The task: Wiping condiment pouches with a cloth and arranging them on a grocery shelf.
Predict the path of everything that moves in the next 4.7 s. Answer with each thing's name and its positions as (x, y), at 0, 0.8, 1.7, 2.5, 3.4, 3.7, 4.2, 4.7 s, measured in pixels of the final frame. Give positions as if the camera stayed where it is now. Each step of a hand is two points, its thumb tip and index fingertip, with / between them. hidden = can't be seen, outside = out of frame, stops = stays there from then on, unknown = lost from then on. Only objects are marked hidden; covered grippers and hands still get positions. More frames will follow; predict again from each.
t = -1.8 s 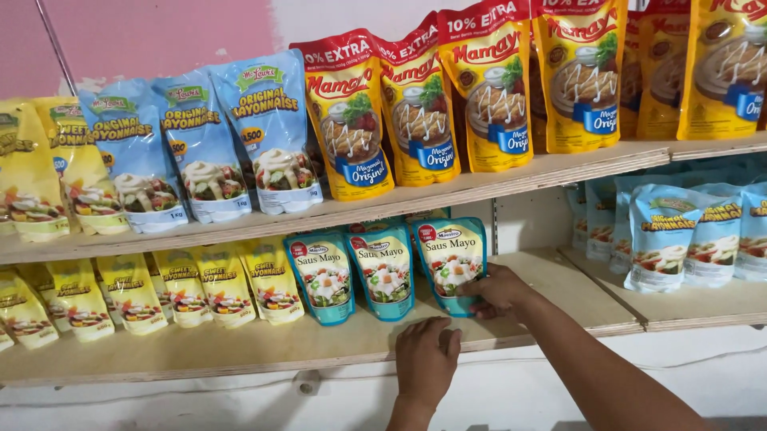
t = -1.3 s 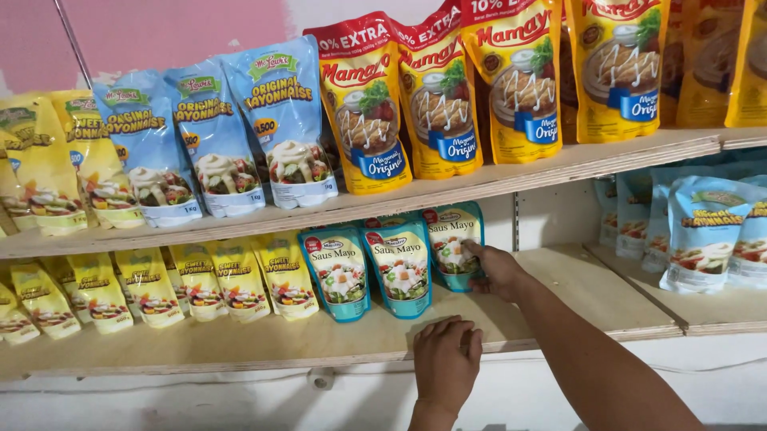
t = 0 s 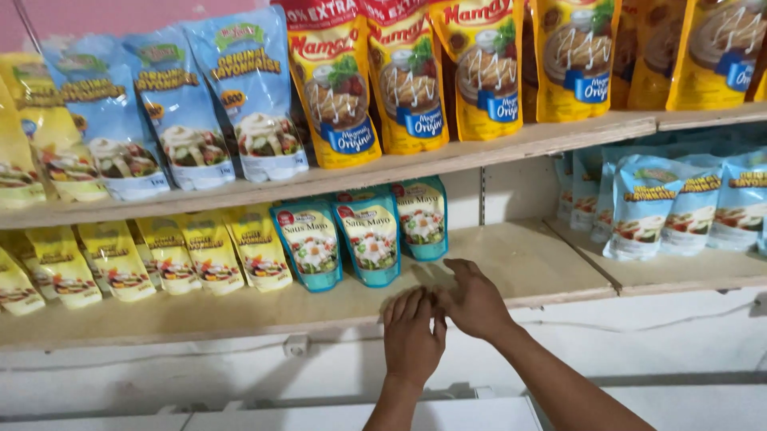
left hand: (440, 317)/(433, 299) outside outside outside outside outside outside outside
right hand: (439, 293)/(455, 267) outside outside outside outside outside outside outside

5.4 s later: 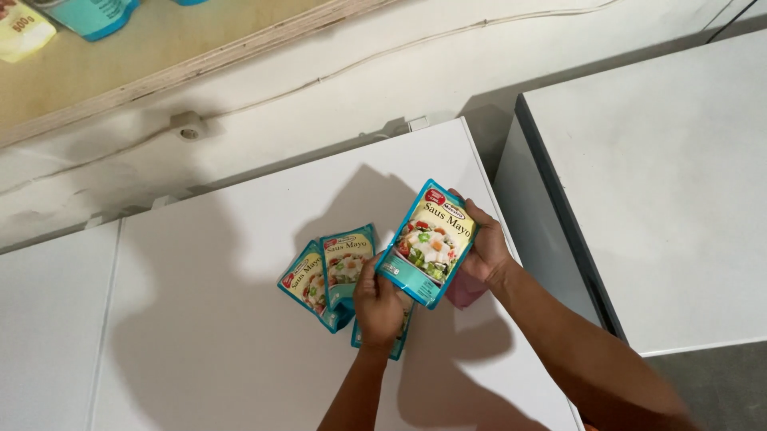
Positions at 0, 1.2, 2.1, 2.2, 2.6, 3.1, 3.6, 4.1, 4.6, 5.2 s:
teal Saus Mayo pouch: (428, 243) (420, 234) (439, 246) (436, 243) (437, 246) (436, 237) (417, 168) outside outside outside
left hand: (389, 269)/(392, 251) (378, 263)/(389, 255) (406, 277)/(407, 278) (407, 276)/(408, 282) (406, 281)/(408, 287) (418, 278)/(418, 265) (412, 238)/(401, 201) (389, 80)/(364, 42) (342, 1)/outside outside
right hand: (464, 201)/(442, 193) (465, 188)/(433, 195) (454, 213)/(426, 223) (450, 213)/(424, 225) (455, 209)/(424, 223) (445, 200)/(421, 211) (422, 112)/(397, 133) outside outside outside

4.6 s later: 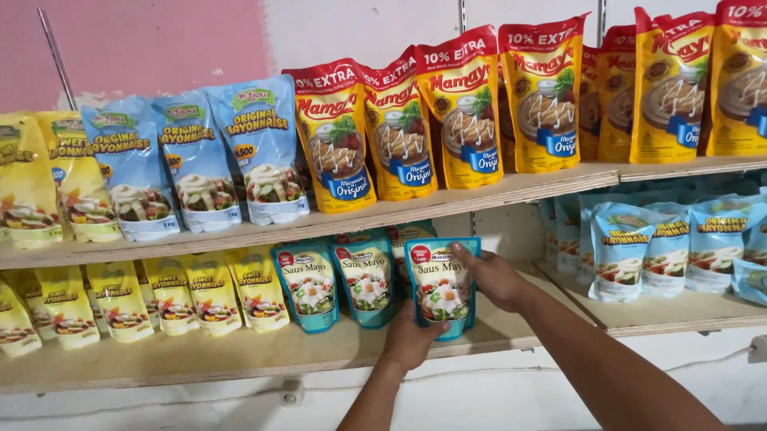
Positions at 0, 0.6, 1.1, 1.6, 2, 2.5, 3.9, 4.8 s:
teal Saus Mayo pouch: (443, 287) (430, 276) (422, 268) (425, 269) (428, 261) (428, 261) hidden hidden
left hand: (449, 323)/(432, 298) (436, 312)/(415, 283) (425, 301)/(395, 279) (429, 311)/(405, 292) outside unknown
right hand: (458, 243)/(455, 258) (440, 306)/(445, 289) (433, 295)/(439, 280) (442, 315)/(459, 292) outside/(470, 405) unknown

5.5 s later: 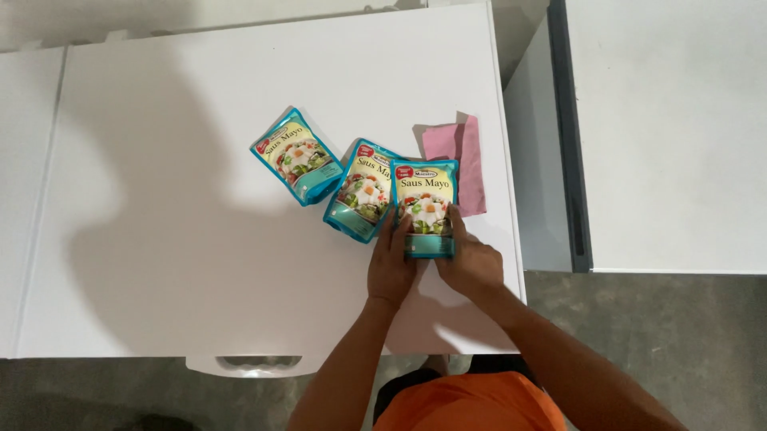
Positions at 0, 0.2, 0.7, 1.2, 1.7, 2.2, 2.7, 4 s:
pink cloth: (459, 158) (459, 158) (445, 159) (485, 125) (443, 182) (419, 193) (460, 202) (421, 206)
left hand: (417, 248)/(405, 215) (425, 255)/(424, 223) (432, 260)/(440, 239) (433, 259)/(437, 232) (425, 252)/(391, 212) (414, 252)/(392, 216) (406, 247)/(398, 213) (411, 264)/(403, 231)
right hand: (442, 260)/(454, 207) (464, 224)/(464, 194) (469, 181)/(477, 172) (484, 166)/(486, 163) (429, 209)/(417, 178) (419, 215)/(406, 180) (456, 225)/(451, 201) (415, 229)/(398, 203)

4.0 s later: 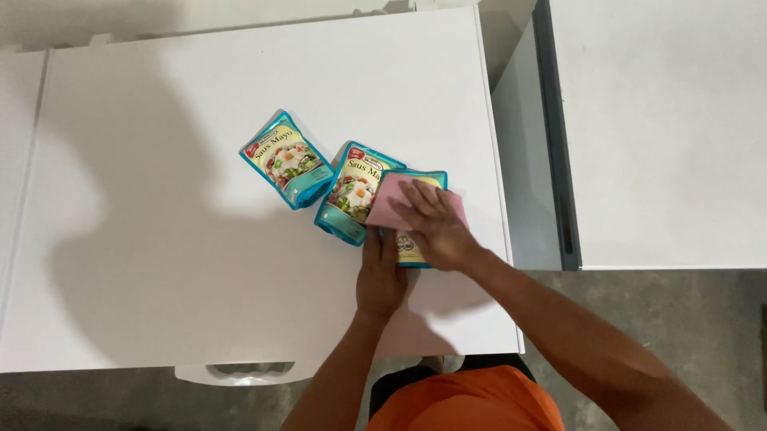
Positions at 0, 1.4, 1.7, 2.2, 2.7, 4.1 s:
teal Saus Mayo pouch: (413, 220) (433, 222) (440, 226) (442, 237) (442, 233) (441, 243)
pink cloth: (413, 204) hidden (397, 233) stops
left hand: (405, 261)/(396, 229) (448, 262)/(443, 228) (445, 268)/(461, 241) (456, 287)/(472, 258) (495, 257)/(480, 210) (503, 318)/(502, 266)
right hand: (408, 227)/(391, 201) (472, 177)/(403, 194) (489, 184)/(414, 197) (476, 195)/(421, 204) (462, 203)/(426, 215) (461, 207)/(428, 214)

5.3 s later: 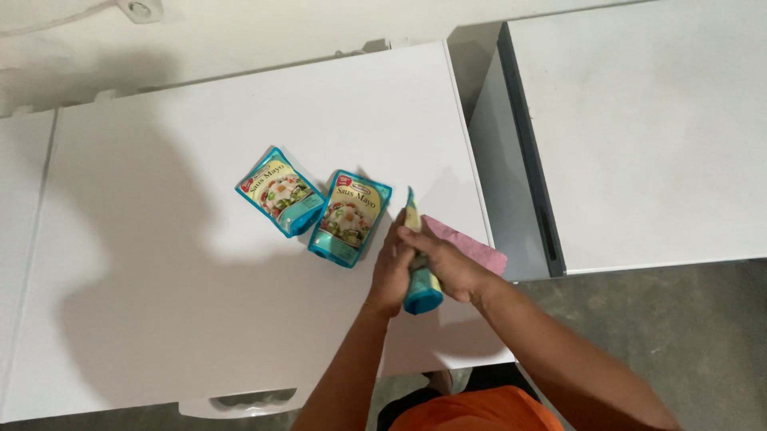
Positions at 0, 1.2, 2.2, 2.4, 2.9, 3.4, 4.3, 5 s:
teal Saus Mayo pouch: (417, 257) (453, 23) outside outside outside outside outside outside
left hand: (400, 234)/(408, 215) outside outside (436, 101)/(440, 86) outside outside outside outside
right hand: (401, 230)/(409, 218) outside outside outside outside outside outside outside

